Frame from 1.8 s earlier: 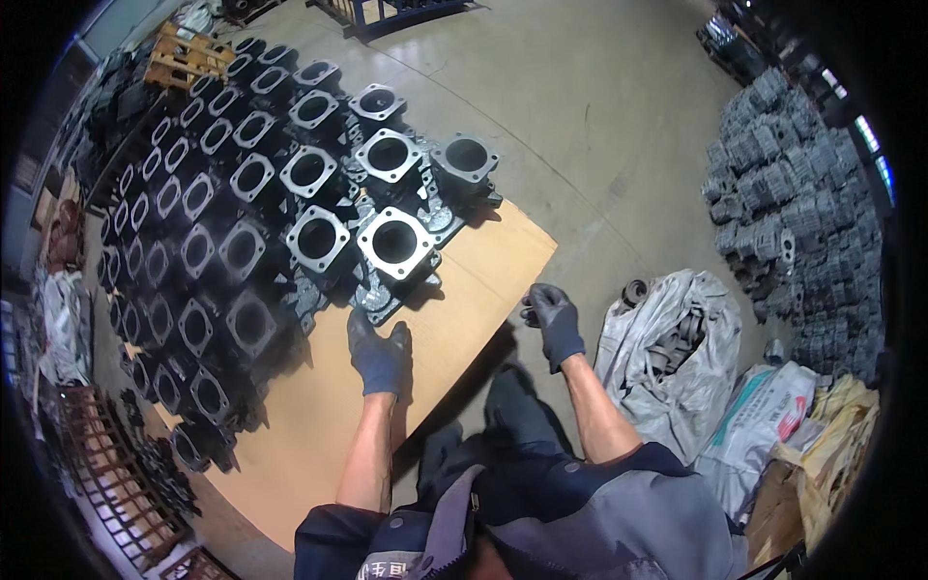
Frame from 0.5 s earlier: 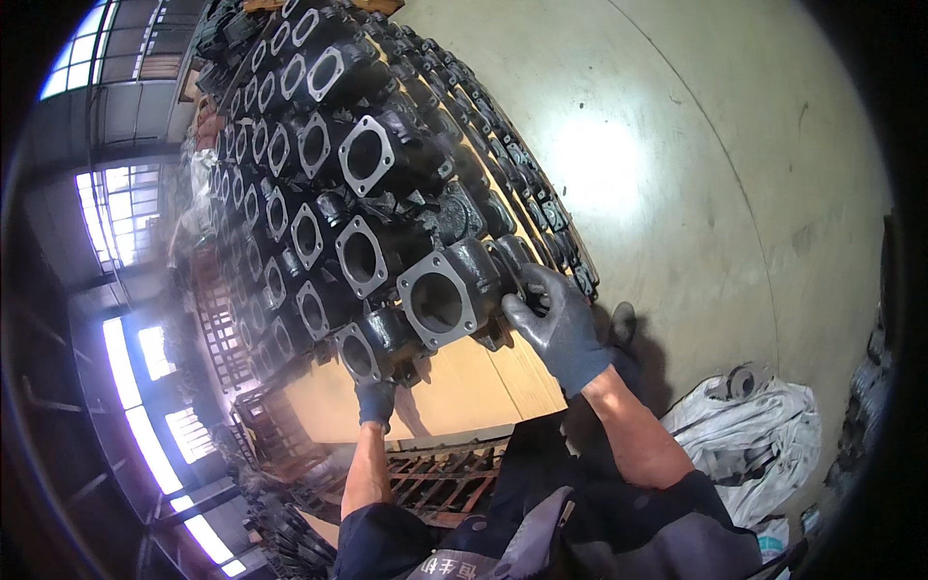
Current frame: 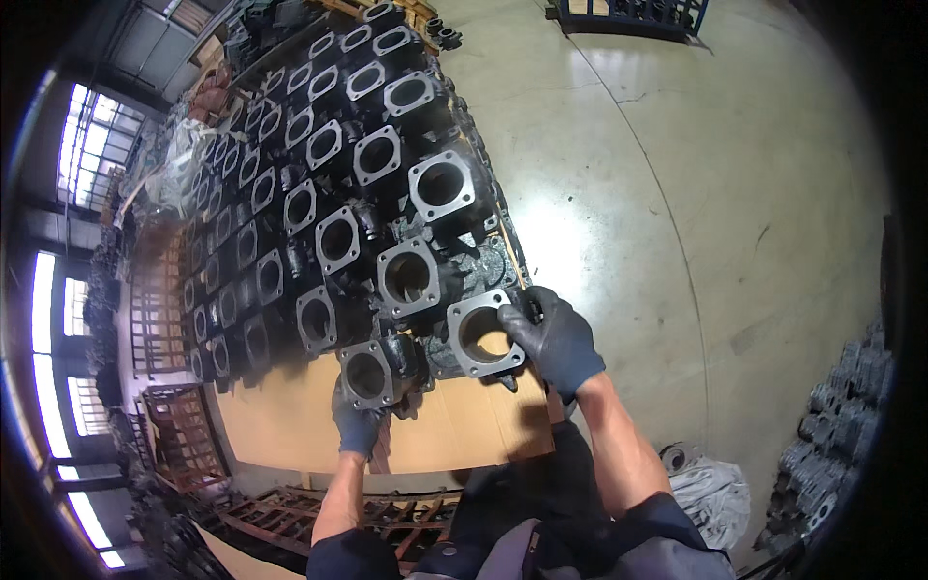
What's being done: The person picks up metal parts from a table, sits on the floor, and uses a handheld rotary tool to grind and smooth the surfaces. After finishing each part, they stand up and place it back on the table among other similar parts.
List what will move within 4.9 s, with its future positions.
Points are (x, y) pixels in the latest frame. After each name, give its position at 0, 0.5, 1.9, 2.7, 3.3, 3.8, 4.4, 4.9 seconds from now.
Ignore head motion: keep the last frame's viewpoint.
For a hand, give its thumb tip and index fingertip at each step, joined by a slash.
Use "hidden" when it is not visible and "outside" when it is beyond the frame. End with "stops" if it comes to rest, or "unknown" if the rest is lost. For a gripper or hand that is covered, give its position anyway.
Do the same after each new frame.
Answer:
black metal casting with square flange: (484, 333) (509, 324) (528, 314) (573, 279) (482, 343) (491, 327) stops
left hand: (383, 390)/(362, 371) (394, 388)/(372, 365) (375, 367)/(379, 365) (366, 487)/(361, 478) (322, 527)/(318, 522) (317, 528)/(316, 524) (425, 515)/(419, 506) (540, 494)/(527, 503)
right hand: (508, 311)/(527, 307) (522, 315)/(532, 290) (522, 306)/(537, 281) (563, 308)/(569, 278) (359, 401)/(356, 383) (305, 462)/(313, 457) (628, 442)/(628, 429) (765, 365)/(761, 361)

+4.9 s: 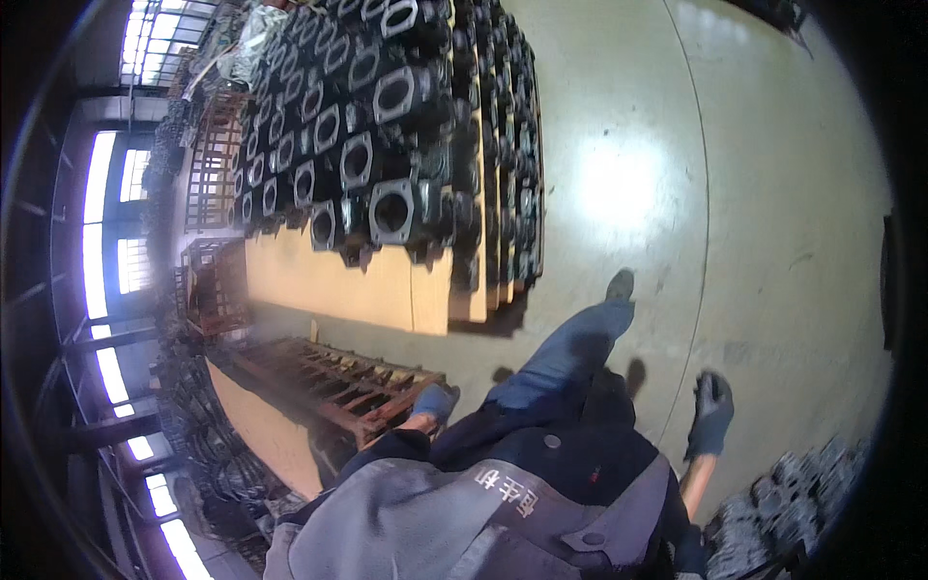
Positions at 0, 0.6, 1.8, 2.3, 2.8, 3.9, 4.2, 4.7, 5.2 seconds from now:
black metal casting with square flange: (407, 213) (407, 213) (407, 213) (407, 213) (407, 213) (409, 225) (419, 234) (415, 251) (421, 252)
left hand: (457, 389)/(447, 394) (558, 409)/(544, 411) (631, 325)/(617, 308) (676, 238)/(678, 240) (656, 243)/(653, 238) (379, 229)/(367, 233) (389, 240)/(385, 236) (417, 241)/(386, 242) (403, 234)/(384, 232)
right hand: (707, 380)/(708, 374) (789, 307)/(783, 308) (687, 310)/(684, 304) (673, 260)/(666, 260) (649, 244)/(643, 246) (527, 190)/(521, 192) (497, 185)/(484, 194) (492, 190)/(477, 199) (503, 192)/(484, 199)

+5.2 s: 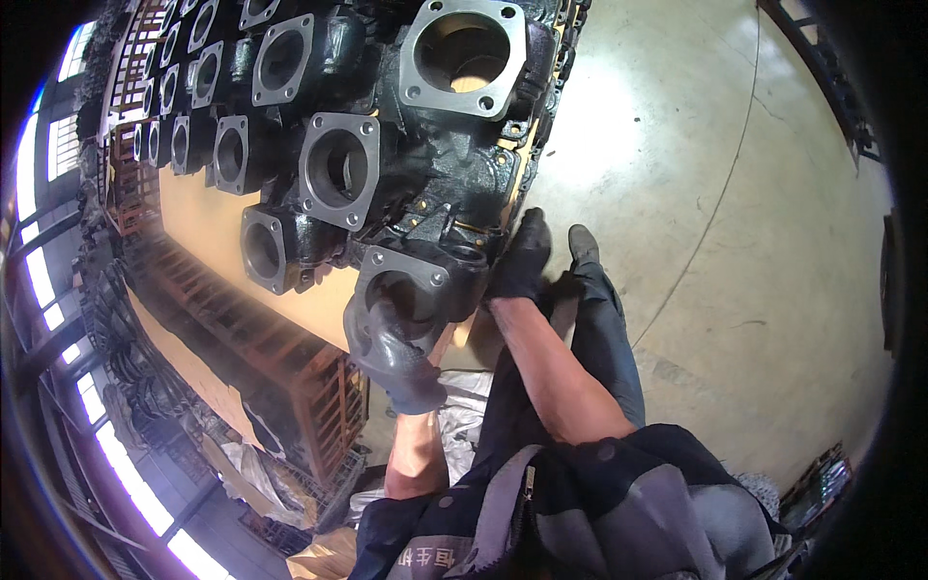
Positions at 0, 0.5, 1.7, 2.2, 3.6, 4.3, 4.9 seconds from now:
black metal casting with square flange: (420, 287) (418, 285) (488, 203) (517, 191) (629, 174) (629, 174) hidden
black metal casting with square flange: (281, 246) (281, 246) (322, 193) (339, 177) (459, 112) (459, 112) hidden
left hand: (415, 302)/(381, 282) (412, 300)/(379, 279) (298, 260)/(311, 231) (285, 271)/(302, 250) (251, 394)/(248, 386) (196, 358)/(197, 356) (161, 295)/(162, 293)
right hand: (543, 212)/(512, 206) (533, 210)/(504, 209) (593, 215)/(586, 206) (516, 228)/(514, 204) (610, 274)/(613, 276) (179, 233)/(189, 232) (166, 206)/(174, 204)

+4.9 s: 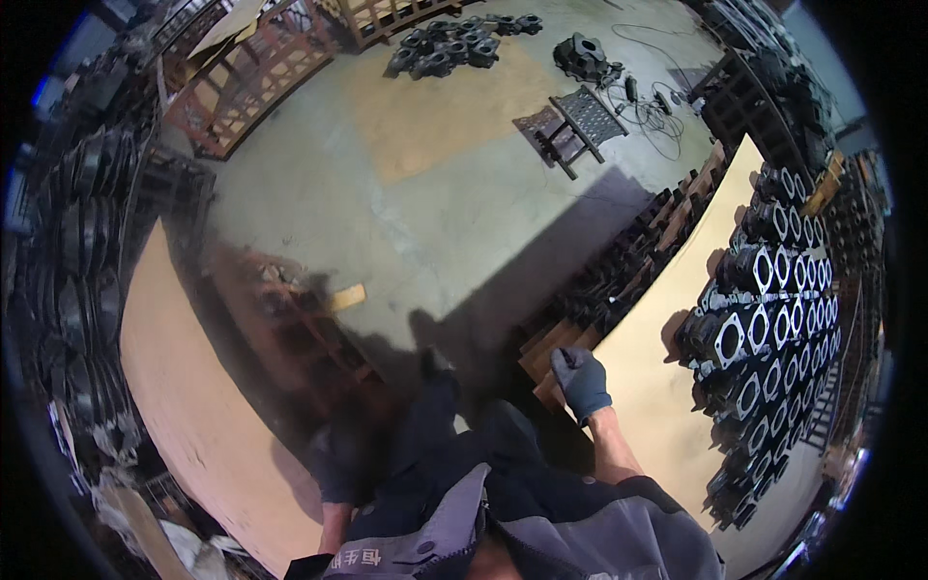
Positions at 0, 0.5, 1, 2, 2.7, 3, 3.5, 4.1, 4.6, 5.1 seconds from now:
black metal casting with oval side port: (528, 25) (528, 25) (528, 25) (528, 25) (529, 21) (520, 23) (548, 27) (596, 38) (593, 39) (590, 44)
left hand: (346, 435)/(341, 428) (318, 249)/(315, 241) (348, 191)/(344, 202) (502, 25)/(495, 28) (534, 26)/(530, 16) (523, 24)/(521, 22) (544, 21)/(542, 21) (586, 32)/(589, 31) (584, 32)/(588, 33) (577, 37)/(578, 35)
right hand: (555, 354)/(559, 358) (551, 271)/(557, 276) (592, 86)/(595, 98) (662, 75)/(664, 82) (621, 89)/(625, 94) (609, 87)/(615, 94) (606, 84)/(613, 90) (610, 89)/(612, 97) (606, 77)/(611, 87) (614, 86)/(610, 90)

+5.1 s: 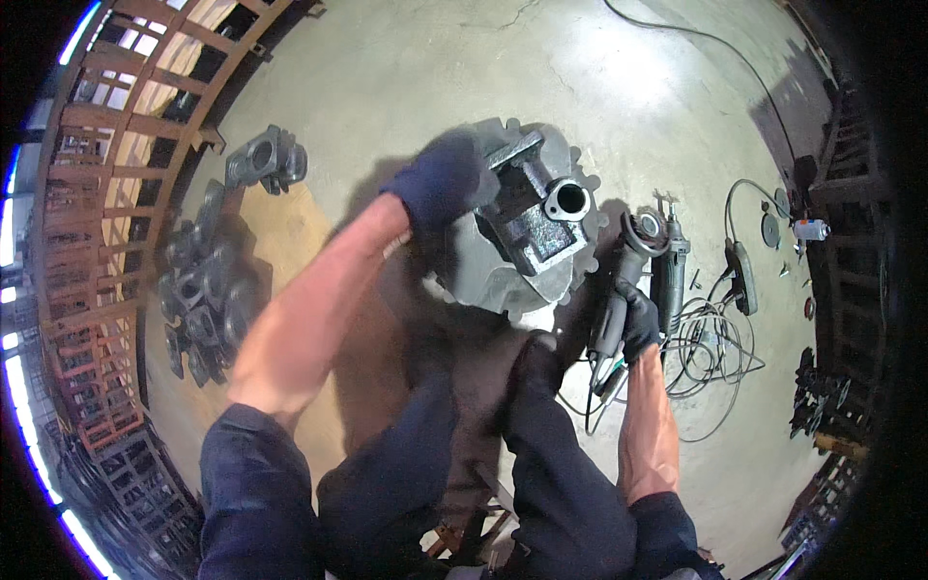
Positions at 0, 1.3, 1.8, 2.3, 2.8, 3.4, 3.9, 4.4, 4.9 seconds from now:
black metal casting with oval side port: (531, 207) (501, 191) stops
angle grinder with red wire brush: (626, 275) (711, 276) (700, 270) (666, 271) (634, 246) (638, 242) (638, 236) (626, 229) (628, 217)
left hand: (477, 179)/(483, 155) (694, 407)/(685, 361) (686, 419)/(701, 363) (697, 406)/(704, 378) (692, 378)/(700, 344) (696, 373)/(708, 335) (697, 375)/(708, 345) (687, 357)/(699, 329) (706, 343)/(708, 334)
right hand: (623, 285)/(612, 290) (742, 301)/(699, 275) (711, 292)/(700, 276) (652, 319)/(669, 278) (631, 296)/(651, 250) (640, 292)/(662, 246) (638, 288)/(662, 241) (634, 278)/(653, 238) (636, 272)/(653, 225)

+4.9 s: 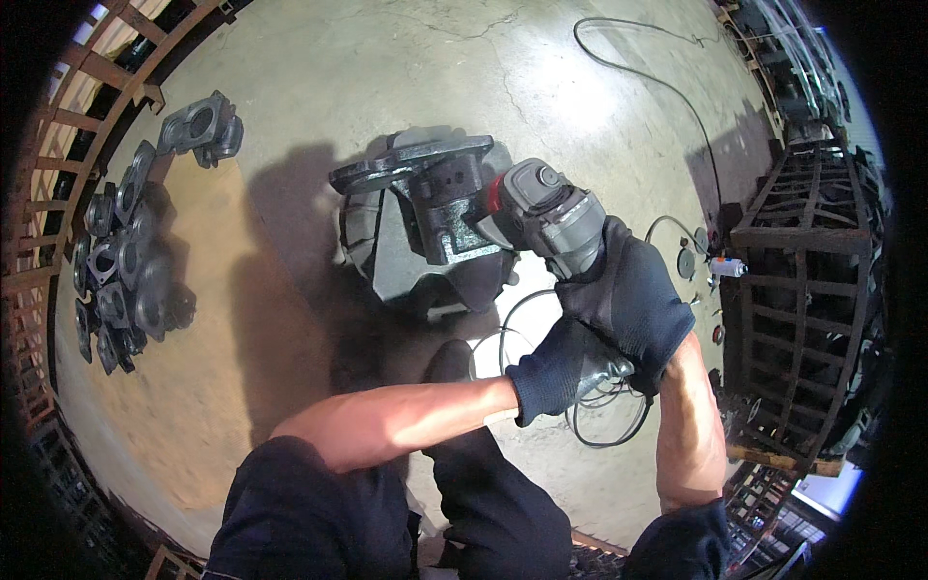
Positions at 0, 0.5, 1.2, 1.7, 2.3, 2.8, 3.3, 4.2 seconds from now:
angle grinder with red wire brush: (563, 239) (562, 244) (576, 262) (575, 252) (602, 303) (579, 310) (571, 280) (573, 319)
left hand: (625, 356)/(626, 348) (622, 364)/(619, 358) (627, 388)/(632, 353) (623, 375)/(616, 373) (599, 411)/(600, 383) (565, 405)/(552, 369) (596, 377)/(605, 359) (558, 409)/(551, 385)
right hand: (567, 289)/(586, 249) (569, 297)/(586, 256) (578, 309)/(598, 271) (575, 294)/(591, 268) (584, 332)/(601, 311) (581, 330)/(564, 320) (569, 323)/(590, 275) (587, 332)/(561, 309)

